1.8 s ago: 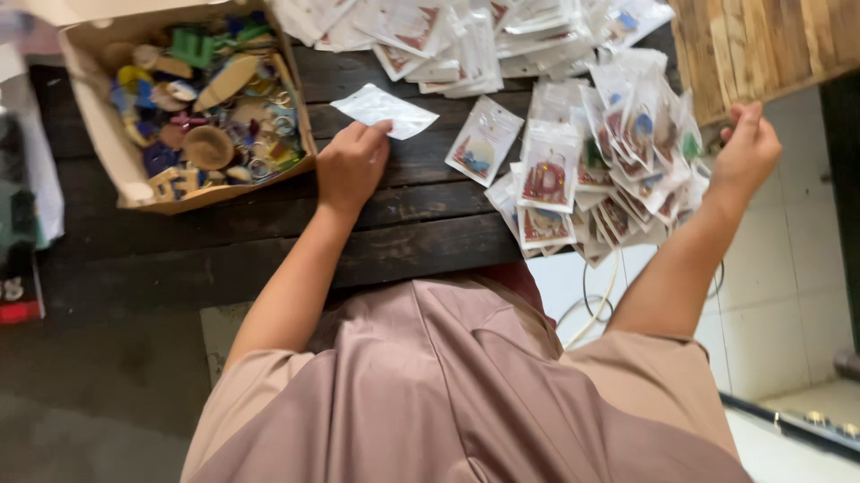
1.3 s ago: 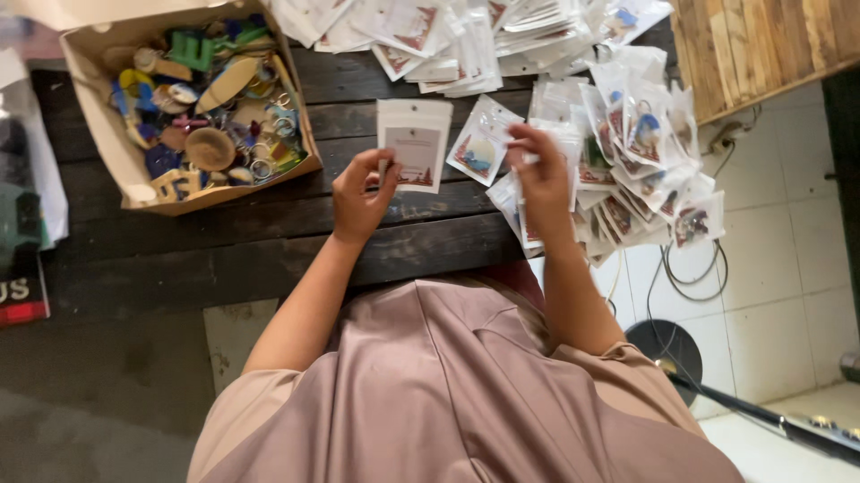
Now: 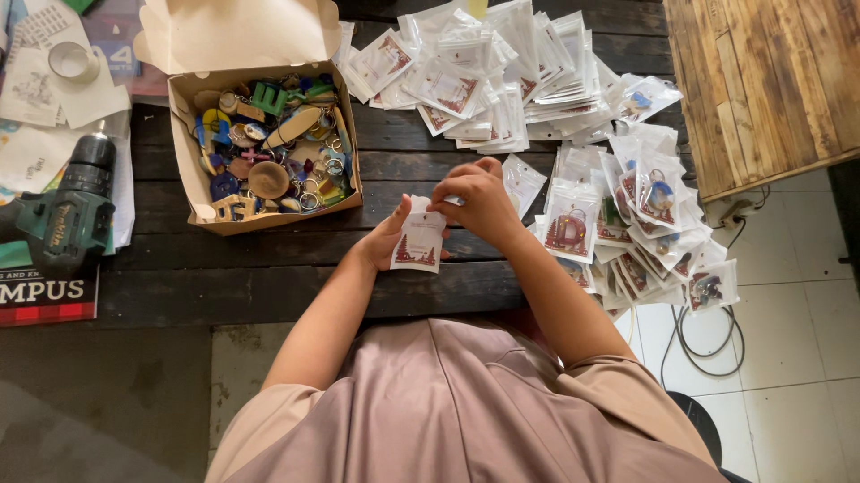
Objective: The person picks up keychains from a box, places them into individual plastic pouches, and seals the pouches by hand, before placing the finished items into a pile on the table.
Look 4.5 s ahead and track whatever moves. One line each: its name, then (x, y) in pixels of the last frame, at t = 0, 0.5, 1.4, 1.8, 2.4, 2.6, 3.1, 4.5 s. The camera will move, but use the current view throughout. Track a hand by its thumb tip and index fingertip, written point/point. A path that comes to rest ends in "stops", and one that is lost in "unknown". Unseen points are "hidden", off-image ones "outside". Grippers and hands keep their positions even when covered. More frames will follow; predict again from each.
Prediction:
purple letter keychain: hidden hidden hidden (291, 151) (382, 137) (407, 160) (445, 180) (446, 183)
right hand: (431, 209)/(437, 203) (427, 220)/(438, 219) (316, 170)/(302, 158) (307, 164)/(308, 151) (393, 138)/(385, 131) (426, 148)/(409, 148) (455, 185)/(462, 177) (459, 189)/(451, 175)

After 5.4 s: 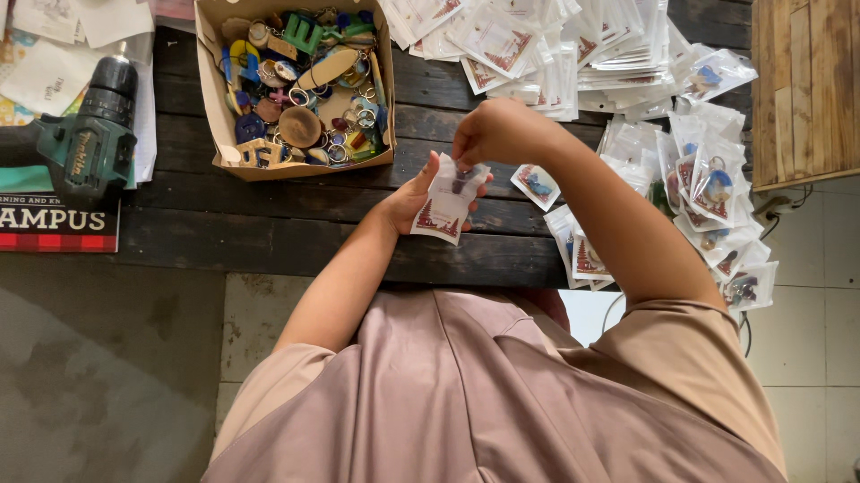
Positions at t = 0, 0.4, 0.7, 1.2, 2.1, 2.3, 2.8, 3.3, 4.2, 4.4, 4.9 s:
clear plastic pouch with red print: (449, 199) (448, 200) (448, 196) (448, 197) (445, 196) (447, 196) (449, 187) (451, 176) (455, 178) (449, 174) (790, 160)
purple letter keychain: (464, 178) (454, 188) (453, 189) (452, 191) (444, 195) (445, 196) (446, 191) (451, 181) (454, 185) (448, 182) (782, 165)
left hand: (436, 151)/(479, 175) (435, 148)/(481, 177) (431, 148)/(485, 177) (431, 152)/(485, 178) (425, 148)/(476, 166) (424, 146)/(478, 170) (422, 141)/(478, 159) (439, 150)/(448, 155) (437, 153)/(450, 156) (424, 152)/(443, 158) (426, 150)/(457, 149)
right hand: (462, 173)/(461, 161) (434, 160)/(452, 180) (474, 157)/(457, 152) (455, 159)/(455, 147) (452, 148)/(458, 184) (453, 131)/(448, 176) (462, 145)/(458, 137) (464, 153)/(463, 153) (481, 153)/(467, 162) (472, 165)/(476, 145) (778, 180)/(826, 162)

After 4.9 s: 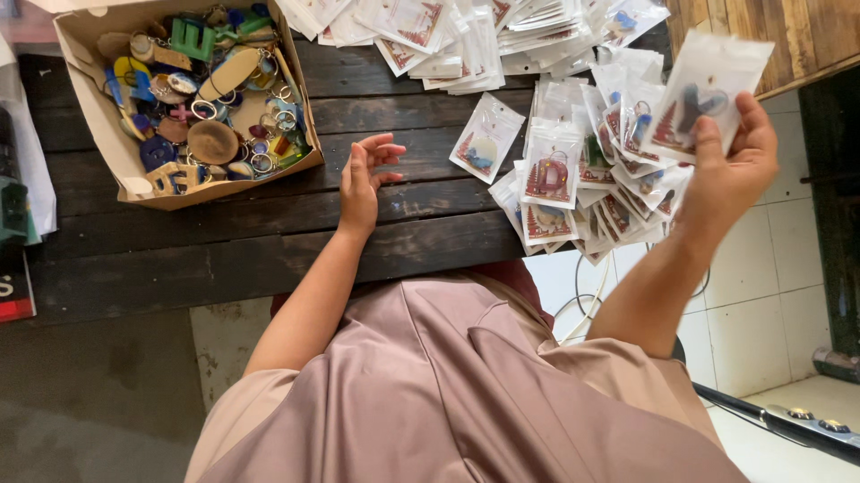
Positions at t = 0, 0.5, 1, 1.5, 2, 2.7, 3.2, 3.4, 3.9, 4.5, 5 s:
clear plastic pouch with red print: (705, 99) (647, 119) (638, 124) stops
purple letter keychain: (699, 106) (646, 123) (637, 126) stops
clear plastic pouch with red print: (406, 17) (406, 17) (406, 17) (405, 16) (367, 165) (386, 189) (380, 187) (384, 191) (386, 181) (383, 182) (378, 182)
left hand: (355, 148)/(389, 141) (363, 149)/(393, 149) (362, 147)/(392, 147) (356, 145)/(385, 145) (319, 139)/(356, 110) (352, 138)/(411, 144) (352, 142)/(407, 156) (358, 145)/(414, 154) (360, 133)/(420, 149) stops
right hand: (698, 121)/(737, 97) (661, 128)/(673, 110) (568, 110)/(560, 86) (431, 46)/(419, 50) (378, 214)/(388, 210) (392, 172)/(394, 154) (384, 156)/(387, 153) (389, 181)/(399, 174) (353, 95)/(360, 105) (275, 43)/(269, 28) (265, 52)/(270, 38)

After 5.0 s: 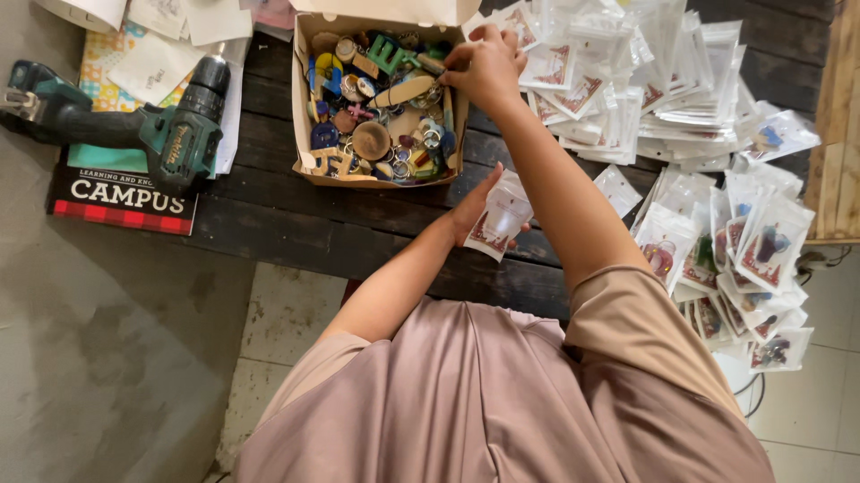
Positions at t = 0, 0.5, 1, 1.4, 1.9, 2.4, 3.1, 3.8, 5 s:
clear plastic pouch with red print: (500, 215) (498, 214) (497, 211) (497, 222) (510, 243) (514, 242) (537, 226) (538, 226) (544, 238)
blue and wood letter keychain: (430, 63) (427, 66) (444, 50) (514, 126) (541, 191) (542, 198) (548, 184) (546, 201) (532, 249)
left hand: (500, 164)/(536, 199) (497, 163)/(532, 196) (492, 159)/(532, 197) (482, 170)/(531, 201) (500, 188)/(541, 221) (503, 187)/(546, 221) (514, 166)/(570, 190) (515, 165)/(567, 194) (526, 177)/(573, 195)
right hand: (439, 74)/(447, 63) (431, 86)/(436, 63) (460, 44)/(459, 41) (531, 109)/(525, 114) (551, 187)/(543, 175) (547, 199)/(542, 186) (552, 174)/(546, 166) (571, 132)/(548, 185) (562, 161)/(538, 229)

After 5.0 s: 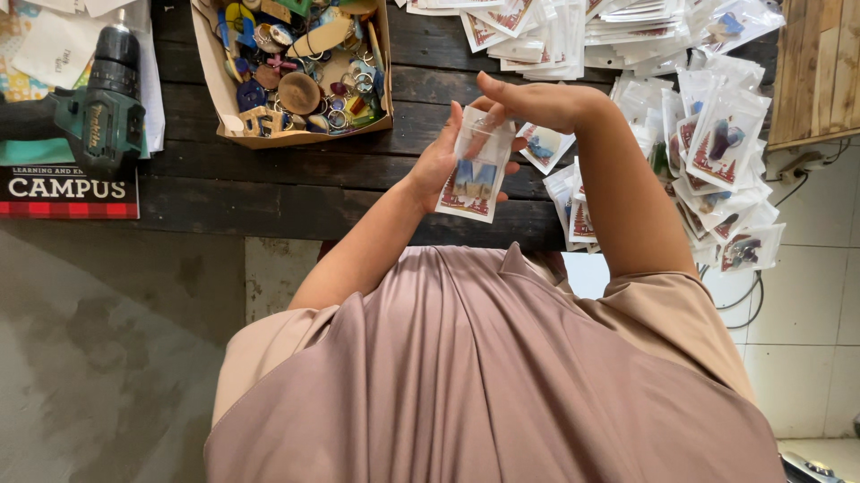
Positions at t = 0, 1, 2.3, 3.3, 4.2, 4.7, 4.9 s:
clear plastic pouch with red print: (476, 164) (502, 135) (497, 111) (581, 94) (528, 129) stops
blue and wood letter keychain: (473, 180) (489, 155) (480, 138) hidden hidden (545, 133) (545, 133)
clear plastic pouch with red print: (508, 11) (508, 11) (508, 11) (508, 11) outside (447, 132) (450, 165)
left hand: (454, 103)/(513, 117) (471, 104)/(481, 111) (446, 104)/(462, 110) (459, 130)/(475, 127) (445, 132)/(462, 131) (410, 100)/(471, 107) (426, 114)/(481, 132)
right hand: (480, 76)/(476, 158) (487, 104)/(491, 111) (468, 151)/(512, 88) (517, 143)/(523, 110) (522, 21)/(535, 40) (454, 163)/(454, 144) (459, 157)/(454, 114)

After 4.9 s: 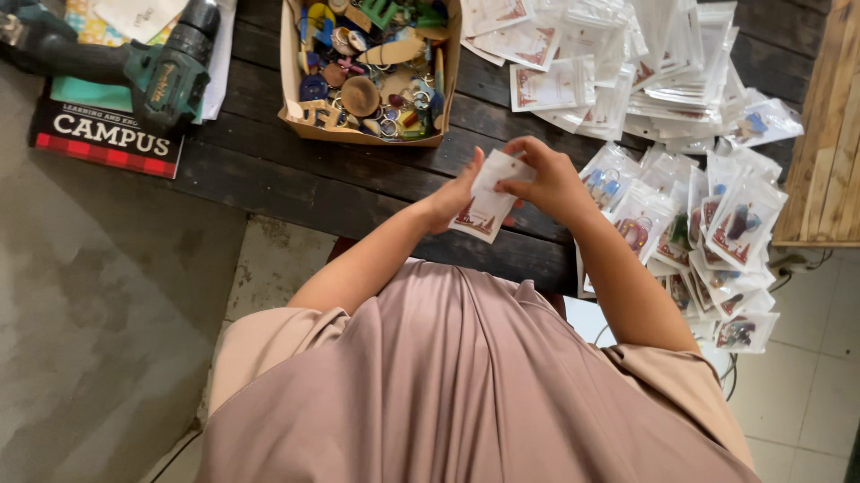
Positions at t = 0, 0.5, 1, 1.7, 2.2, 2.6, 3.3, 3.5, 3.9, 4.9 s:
clear plastic pouch with red print: (490, 196) (480, 202) (484, 188) (483, 193) (470, 199) (475, 190) (488, 201) (495, 205) (505, 215) (519, 208)
round wood and blue keychain: (359, 95) (359, 95) (359, 95) (359, 95) (364, 102) (386, 82) (520, 141) (528, 149) (525, 178) (533, 183)
left hand: (478, 146)/(520, 172) (485, 152)/(514, 194) (502, 137)/(523, 175) (496, 140)/(520, 187) (475, 130)/(505, 194) (482, 138)/(507, 203) (473, 144)/(513, 203) (483, 146)/(519, 210) (493, 150)/(532, 218) (513, 171)/(539, 205)
right hand: (497, 190)/(501, 152) (505, 181)/(512, 171) (505, 176)/(511, 169) (494, 183)/(504, 177) (396, 98)/(357, 90) (398, 68)/(393, 77) (527, 137)/(508, 120) (538, 153)/(533, 127) (532, 172)/(522, 159) (549, 181)/(547, 169)

